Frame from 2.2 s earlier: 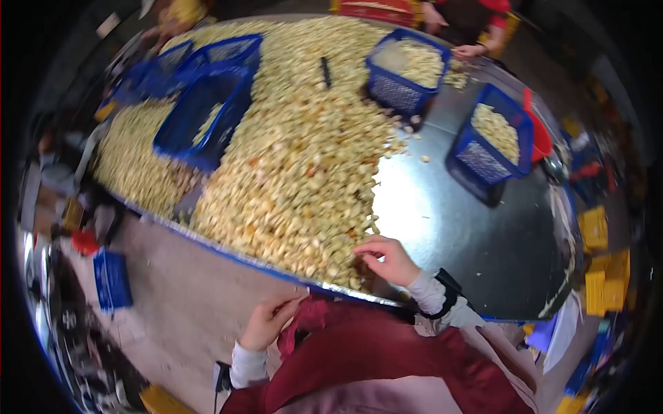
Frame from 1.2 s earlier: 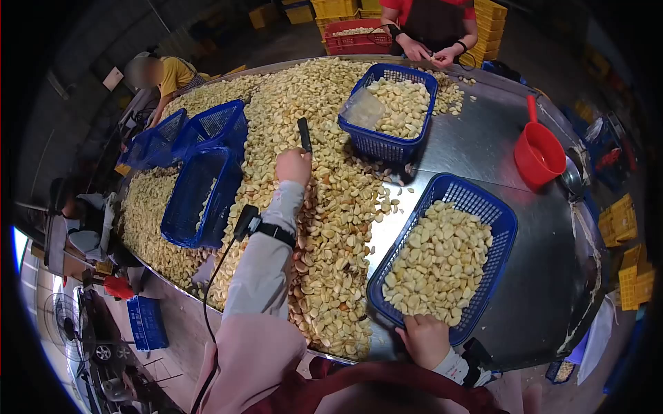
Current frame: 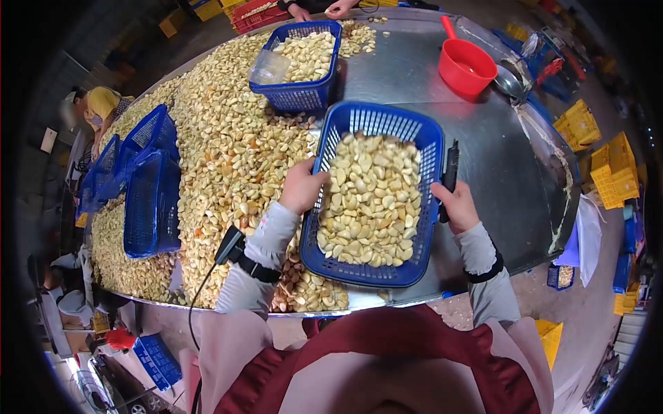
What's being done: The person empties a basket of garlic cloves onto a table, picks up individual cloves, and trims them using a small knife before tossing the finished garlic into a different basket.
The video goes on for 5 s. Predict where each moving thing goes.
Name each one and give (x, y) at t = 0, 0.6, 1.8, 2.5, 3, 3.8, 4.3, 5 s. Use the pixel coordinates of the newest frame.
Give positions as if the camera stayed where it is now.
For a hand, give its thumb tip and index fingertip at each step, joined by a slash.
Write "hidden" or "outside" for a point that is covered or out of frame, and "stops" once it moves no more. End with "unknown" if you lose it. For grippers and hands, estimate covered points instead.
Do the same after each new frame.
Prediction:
blue plastic basket: (373, 195) (353, 160) (389, 218) (467, 91) (495, 122) stops
small black knife: (450, 181) (434, 196) hidden (521, 178) (519, 164) (468, 232) (503, 214) (500, 217)
batch of garlic cloves: (370, 200) (357, 215) hidden (378, 215) stops
left hand: (327, 174)/(324, 174) (306, 209)/(303, 203) (333, 241)/(329, 230) (348, 173)/(308, 132) (367, 211)/(365, 206) (453, 235)/(448, 225) (414, 197)/(407, 192) (450, 234)/(442, 220)
right hand: (431, 184)/(427, 184) (418, 202)/(425, 184) (438, 244)/(438, 228) (495, 158)/(509, 145) (512, 149)/(507, 151) (461, 251)/(453, 242) (487, 230)/(475, 227) (481, 241)/(470, 236)

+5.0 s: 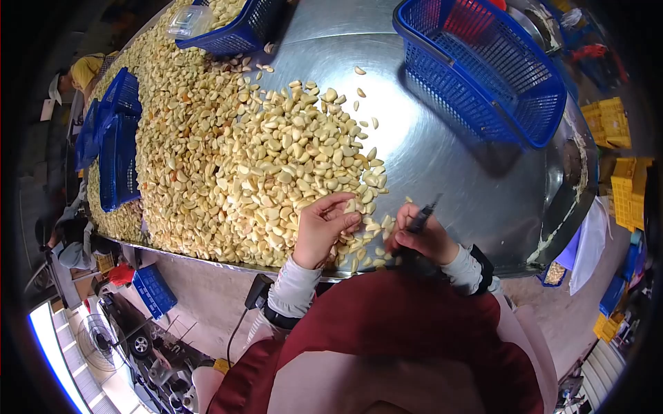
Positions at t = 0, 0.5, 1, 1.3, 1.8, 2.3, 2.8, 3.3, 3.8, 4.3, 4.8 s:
small black knife: (421, 218) (399, 217) (370, 225) (412, 239) (370, 222) (408, 205) (382, 216) (393, 211) (429, 224) (448, 201) (460, 220)
peeled garlic clove: hidden hidden hidden hidden hidden hidden (370, 196) (411, 130) (456, 54) (410, 176) (485, 39)
left hand: (353, 218)/(352, 195) (342, 224)/(348, 209) (351, 230)/(352, 214) (347, 220)/(350, 207) (349, 206)/(353, 199) (347, 201)/(348, 201) (366, 209)/(365, 193) (362, 209)/(347, 166) (472, 67)/(475, 59) (428, 184)/(426, 176) (508, 75)/(496, 38)
right hand: (398, 237)/(389, 224) (390, 231)/(380, 208) (372, 231)/(367, 196) (395, 216)/(384, 207) (375, 230)/(371, 192) (407, 211)/(399, 189) (383, 228)/(385, 188) (389, 218)/(386, 183) (428, 194)/(418, 176) (446, 211)/(452, 172) (464, 191)/(453, 171)

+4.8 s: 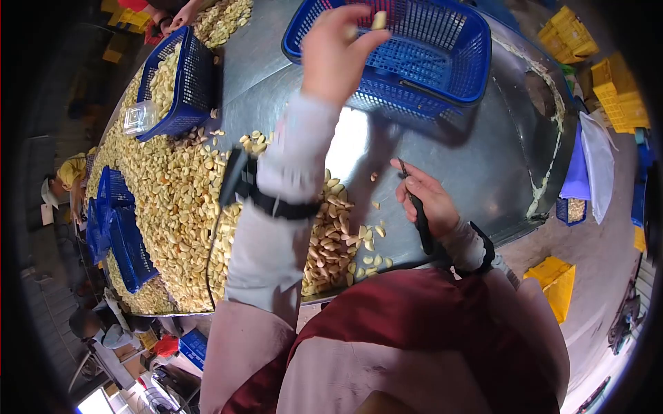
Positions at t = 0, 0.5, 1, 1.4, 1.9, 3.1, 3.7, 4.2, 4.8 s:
small black knife: (417, 209) (415, 225) (365, 225) (388, 235) (384, 206) (373, 212) (382, 217) (386, 194) (367, 202)
peeled garlic clove: (379, 20) (396, 44) stops
peeled garlic clove: hidden hidden hidden hidden hidden (348, 232) (349, 223) (318, 56) hidden
left hand: (388, 51)/(361, 21) (368, 235)/(367, 230) (341, 223)/(341, 208) (336, 223)/(338, 213) (369, 243)/(365, 238) (340, 233)/(342, 227) (351, 232)/(353, 215) (298, 88)/(314, 73) (318, 189)/(325, 187)
right hand: (409, 180)/(395, 164) (398, 199)/(388, 177) (364, 235)/(354, 203) (371, 220)/(356, 198) (380, 215)/(367, 193) (371, 221)/(360, 200) (377, 227)/(366, 202) (383, 201)/(373, 176) (364, 210)/(353, 183)

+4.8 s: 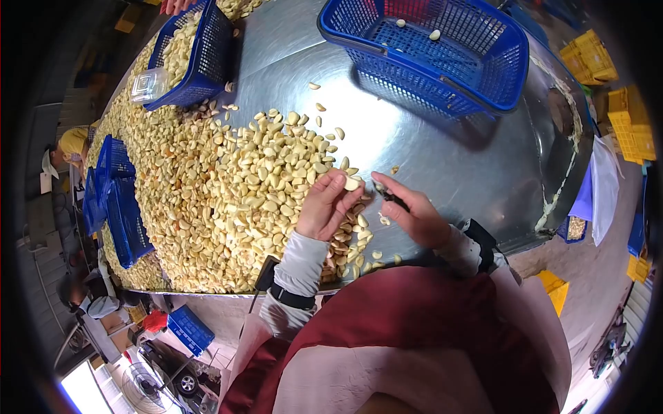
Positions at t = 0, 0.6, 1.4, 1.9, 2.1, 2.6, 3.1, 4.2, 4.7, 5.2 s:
small black knife: (392, 198) (402, 188) (415, 209) (427, 211) (399, 188) (408, 183) (405, 190) (418, 210) (417, 185) (386, 205)
peeled garlic clove: (352, 183) (357, 166) (365, 141) (473, 76) stops
peeled garlic clove: hidden hidden hidden hidden (373, 173) (327, 180) (366, 182) (391, 182) hidden hidden
left hand: (340, 177)/(347, 176) (348, 173)/(347, 170) (371, 134)/(358, 109) (359, 169)/(359, 163) (371, 181)/(367, 169) (337, 181)/(342, 170) (368, 181)/(366, 180) (377, 174)/(385, 183) (367, 186)/(366, 185) (357, 187)/(363, 180)
right hand: (388, 206)/(378, 175) (397, 193)/(394, 168) (400, 184)/(390, 168) (410, 181)/(404, 153) (396, 195)/(385, 166) (402, 195)/(391, 168) (400, 201)/(388, 179) (405, 189)/(397, 163) (411, 184)/(403, 163) (381, 212)/(372, 176)

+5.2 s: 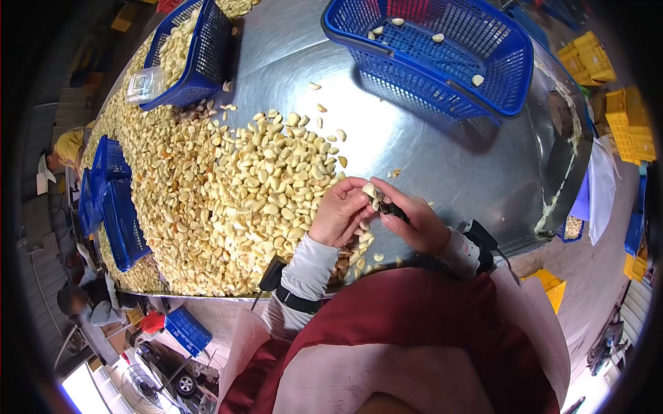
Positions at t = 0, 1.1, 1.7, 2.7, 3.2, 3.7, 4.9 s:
small black knife: (392, 210) (361, 206) (409, 212) (398, 215) (375, 194) (368, 209) (378, 210)
peeled garlic clove: (370, 191) (352, 189) (394, 36) hidden hidden hidden hidden
peeled garlic clove: hidden hidden hidden (338, 191) (302, 168) (350, 189) hidden
left hand: (361, 191)/(366, 184) (341, 188)/(350, 188) (341, 66)/(350, 65) (331, 188)/(327, 177) (305, 173)/(305, 170) (341, 199)/(339, 188) (319, 206)/(321, 196)
right hand: (387, 217)/(377, 181) (365, 217)/(355, 175) (399, 182)/(384, 170) (383, 196)/(371, 174) (371, 203)/(357, 176) (362, 217)/(357, 176) (372, 218)/(358, 193)

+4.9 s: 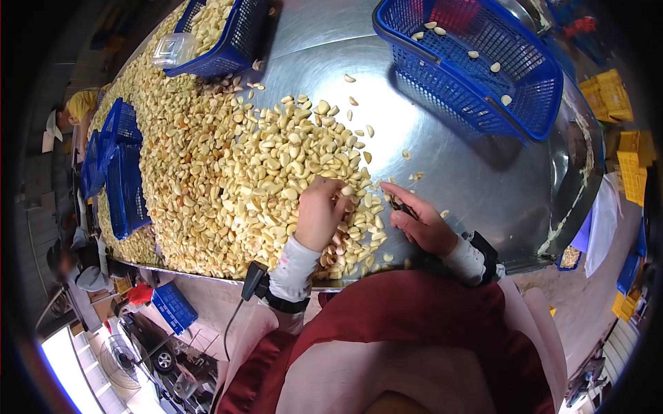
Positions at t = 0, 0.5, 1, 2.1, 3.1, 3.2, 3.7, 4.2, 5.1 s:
small black knife: (402, 209) (396, 210) (409, 207) (419, 190) (409, 199) (403, 202) (420, 222) (424, 209) (414, 199)
peeled garlic clove: (347, 190) (378, 190) (396, 186) hidden hidden hidden hidden hidden hidden
peeled garlic clove: hidden hidden hidden (383, 192) (390, 169) (385, 171) (385, 191) hidden hidden
left hand: (341, 197)/(344, 188) (365, 194)/(371, 181) (385, 192)/(391, 182) (375, 188)/(380, 185) (379, 173)/(385, 162) (378, 179)/(383, 164) (373, 198)/(384, 180) (389, 216)/(394, 208) (361, 194)/(363, 192)
right hand: (396, 217)/(384, 190) (391, 218)/(389, 181) (406, 210)/(394, 188) (418, 199)/(408, 173) (406, 208)/(398, 174) (402, 211)/(395, 175) (409, 203)/(395, 180) (418, 202)/(409, 177) (412, 207)/(401, 184)

